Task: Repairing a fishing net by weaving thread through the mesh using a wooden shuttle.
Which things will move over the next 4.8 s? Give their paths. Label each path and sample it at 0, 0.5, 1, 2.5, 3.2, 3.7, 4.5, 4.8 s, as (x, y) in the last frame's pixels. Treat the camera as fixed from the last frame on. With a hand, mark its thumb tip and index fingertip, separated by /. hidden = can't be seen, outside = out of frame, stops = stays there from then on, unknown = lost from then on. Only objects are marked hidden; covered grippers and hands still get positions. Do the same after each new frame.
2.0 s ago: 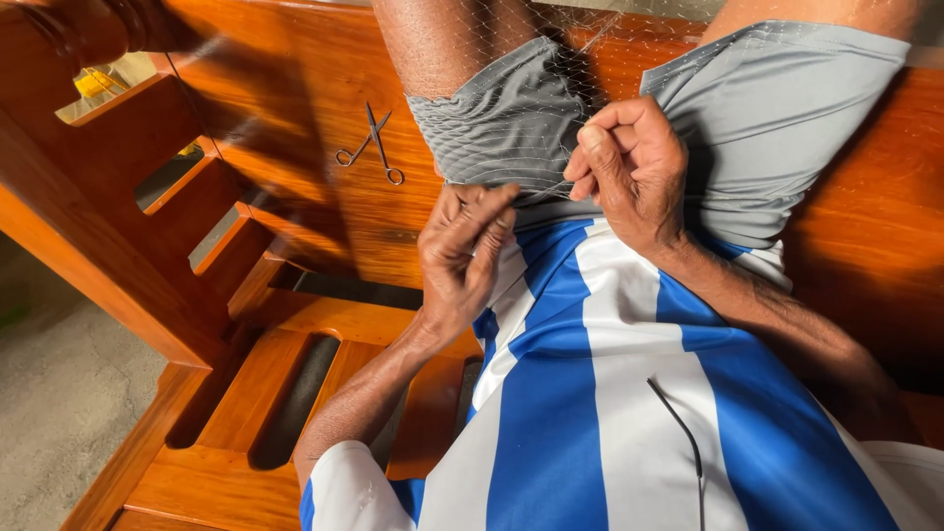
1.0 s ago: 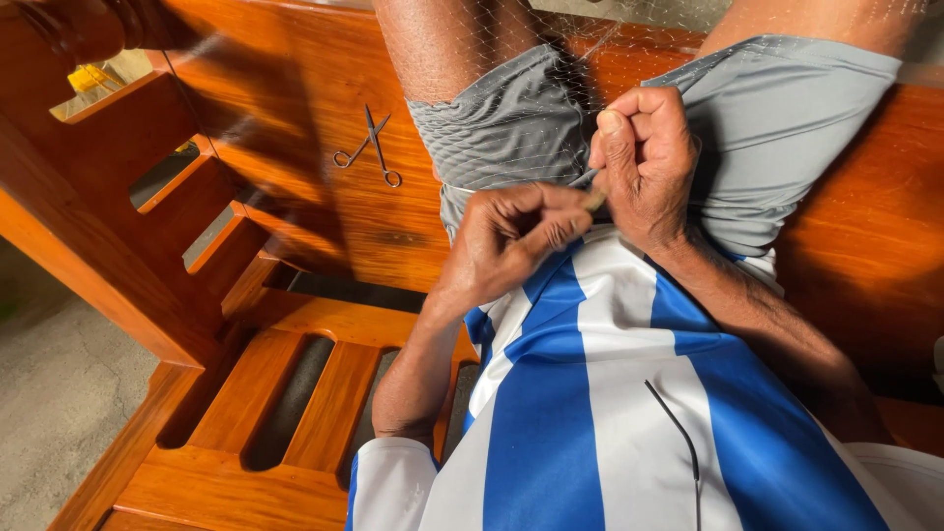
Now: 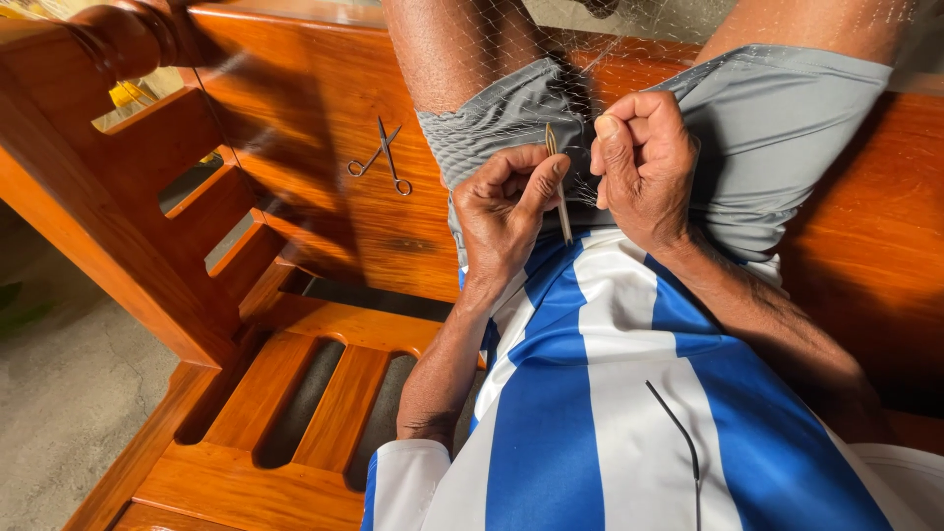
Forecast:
wooden netting shuttle: (559, 183) (555, 158) (542, 128) (535, 163) (537, 161) (542, 141) (531, 124) (554, 118)
clear nylon fishing net: (543, 94) (551, 80) (561, 67) (540, 101) (541, 101) (542, 96) (548, 77) (551, 57)
left hand: (560, 161)/(552, 170) (559, 133)/(530, 103) (546, 112)/(538, 115) (552, 155)/(544, 150) (553, 153)/(547, 148) (559, 135)/(543, 147) (552, 107)/(525, 67) (548, 98)/(529, 59)
right hand: (608, 118)/(611, 125) (567, 163)/(564, 151) (562, 166)/(559, 161) (570, 158)/(567, 157) (565, 162)/(562, 165) (578, 130)/(579, 129) (568, 139)/(569, 155) (543, 169)/(560, 169)

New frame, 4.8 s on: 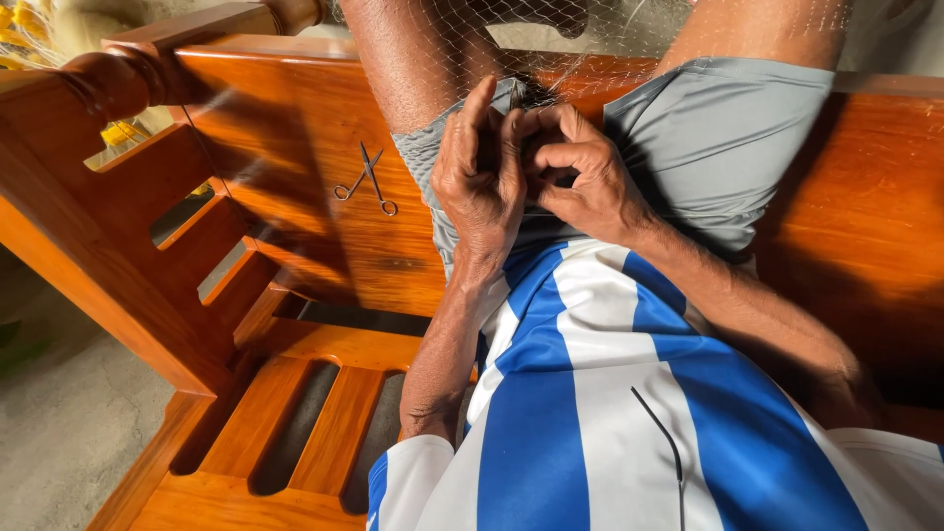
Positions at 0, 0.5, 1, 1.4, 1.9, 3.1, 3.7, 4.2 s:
wooden netting shuttle: (518, 133) (516, 139) (396, 52) (422, 118) (453, 194) (564, 276) (571, 282) (531, 233)
clear nylon fishing net: (513, 77) (512, 83) (509, 114) (512, 116) (515, 118) (515, 125) stops
left hand: (511, 115)/(488, 79) (533, 110)/(516, 144) (357, 4)/(385, 42) (446, 108)/(439, 81) (503, 189)/(498, 200) (590, 254)/(604, 231) (581, 282)/(597, 257) (531, 232)/(552, 203)
right hand: (514, 182)/(530, 181) (503, 185)/(508, 184) (519, 168)/(529, 139) (511, 149)/(514, 153) (550, 145)/(533, 151) (558, 157)/(539, 169) (537, 160)/(544, 175) (543, 169)/(545, 171)

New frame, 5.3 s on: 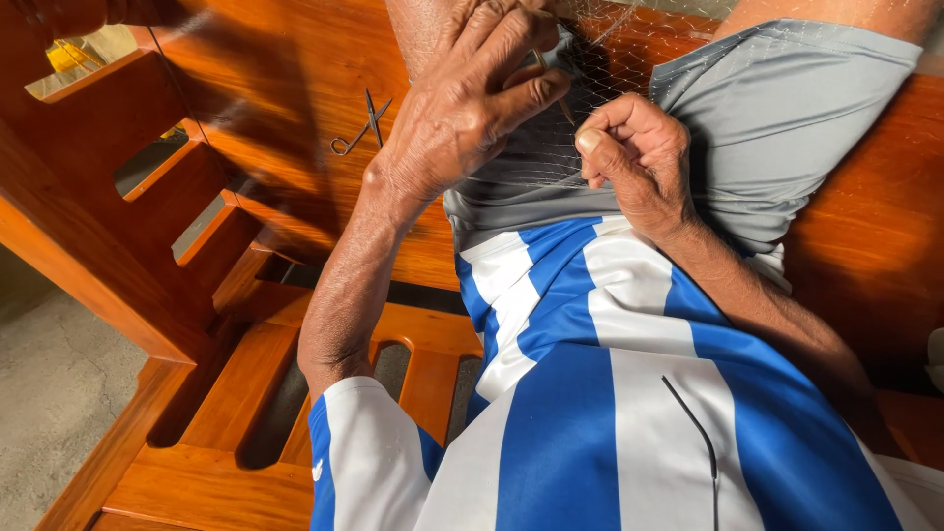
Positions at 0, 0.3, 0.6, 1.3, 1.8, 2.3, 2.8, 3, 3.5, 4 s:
wooden netting shuttle: (543, 68) (542, 69) (576, 118) (485, 180) (586, 231) (561, 212) (608, 216) (554, 213) (592, 188) (591, 163)
clear nylon fishing net: (561, 91) (573, 88) (566, 72) (556, 86) (554, 86) (553, 83) (565, 85) (572, 84) (564, 79) (563, 77)
left hand: (557, 93)/(559, 75) (547, 88)/(574, 90) (589, 157)/(612, 126) (498, 196)/(513, 174) (612, 214)/(626, 191) (594, 200)/(603, 179) (620, 223)/(632, 181) (579, 205)/(584, 168) (603, 173)/(600, 192) (598, 161)/(590, 164)
right hand: (585, 137)/(585, 141) (588, 131)/(583, 131) (594, 129)/(590, 123) (606, 107)/(587, 127) (602, 115)/(578, 147) (619, 93)/(572, 142) (585, 137)/(584, 153) (615, 111)/(615, 134) (617, 122)/(614, 134) (632, 91)/(629, 114)

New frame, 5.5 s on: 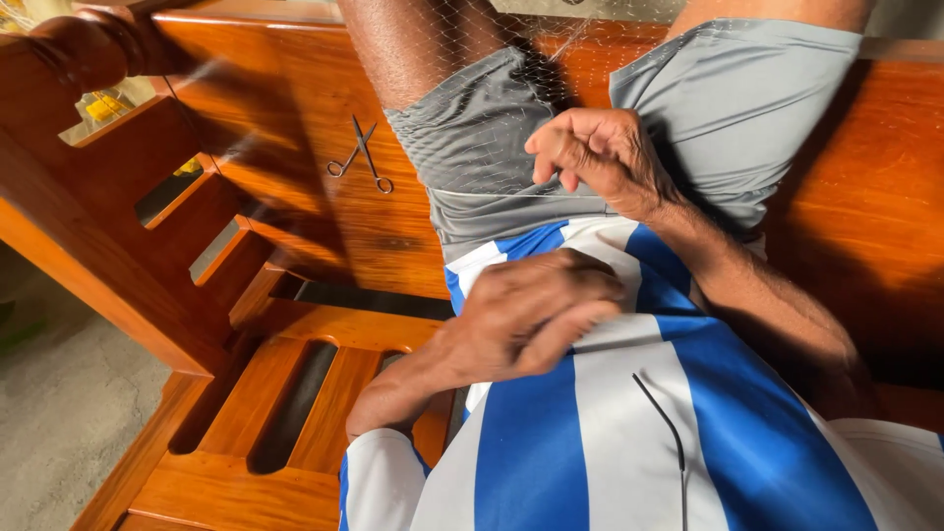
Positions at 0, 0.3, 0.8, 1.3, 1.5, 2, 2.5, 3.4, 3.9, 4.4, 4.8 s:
wooden netting shuttle: hidden (542, 219) (523, 145) (526, 125) (530, 130) (521, 128) (513, 98) (390, 54) (453, 94) (442, 73) (443, 64)
left hand: (605, 316)/(618, 293) (542, 207)/(563, 224) (534, 147)/(526, 154) (539, 125)/(532, 125) (542, 131)/(530, 131) (531, 106)/(501, 78) (495, 117)/(477, 96) (385, 5)/(416, 52) (455, 107)/(459, 81) (494, 77)/(490, 104) (498, 73)/(484, 100)
right hand: (541, 136)/(531, 159) (554, 126)/(546, 132) (555, 147)/(558, 150) (546, 157)/(550, 156) (558, 85)/(563, 102) (557, 143)/(554, 159) (520, 149)/(527, 141) (515, 124)/(517, 123) (535, 118)/(530, 130) (531, 134)/(541, 138) (528, 128)/(531, 135)

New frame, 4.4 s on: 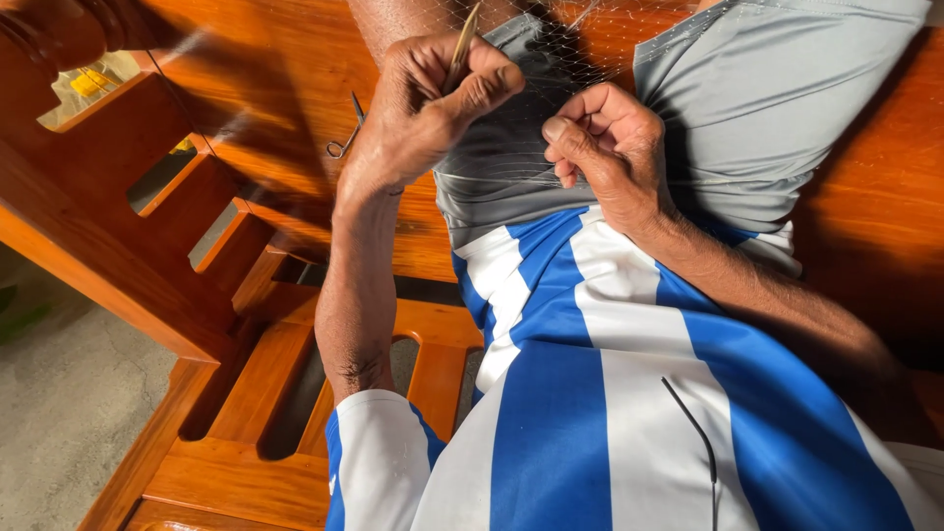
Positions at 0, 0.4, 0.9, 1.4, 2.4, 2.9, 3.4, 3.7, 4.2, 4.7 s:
wooden netting shuttle: (456, 62) (457, 53) (465, 62) (578, 236) (495, 155) (472, 91) (457, 120) (440, 108) (460, 66) (496, 74)
clear nylon fishing net: (543, 83) (540, 86) (548, 81) (523, 86) (528, 91) (535, 92) (530, 89) (528, 90) (534, 93) (543, 89)
left hand: (514, 66)/(508, 96) (519, 62)/(503, 92) (529, 76)/(503, 111) (599, 224)/(605, 187) (491, 166)/(493, 109) (501, 103)/(521, 81) (477, 133)/(499, 137) (449, 107)/(466, 87) (497, 79)/(526, 69) (515, 89)/(544, 85)
right hand: (549, 124)/(560, 127) (546, 118)/(549, 124) (543, 116)/(546, 124) (587, 127)/(570, 132) (569, 131)/(569, 136) (573, 138)/(574, 140) (591, 119)/(590, 122) (576, 123)/(577, 132) (582, 133)/(577, 140) (587, 109)/(583, 111)

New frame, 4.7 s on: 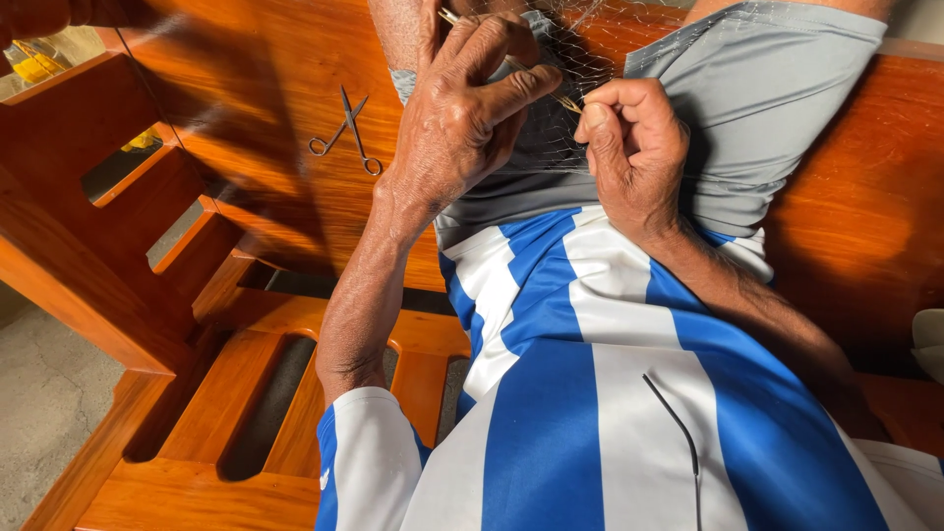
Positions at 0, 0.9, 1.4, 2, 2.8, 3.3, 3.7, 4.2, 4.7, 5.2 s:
wooden netting shuttle: (513, 62) (562, 203) (442, 141) (796, 187) (767, 265) (537, 151) (541, 159) (557, 134) (568, 18) hidden
clear nylon fishing net: (555, 83) (534, 72) (526, 78) (512, 82) (516, 86) (531, 72) (529, 75) (541, 72) (568, 82) (526, 77)
left hand: (531, 78)/(560, 75) (559, 234)/(585, 209) (452, 139)/(474, 120) (878, 446)/(907, 260) (758, 270)/(793, 225) (543, 165)/(556, 146) (542, 165)/(548, 176) (555, 144)/(555, 135) outside (844, 57)/(868, 74)
right hand: (597, 103)/(591, 106) (583, 128)/(561, 105) (591, 106)/(573, 118) (563, 131)/(554, 128) (595, 95)/(555, 113) (563, 134)/(559, 135) (569, 125)/(566, 133) (589, 112)/(576, 128) (605, 93)/(591, 104) (626, 66)/(579, 144)

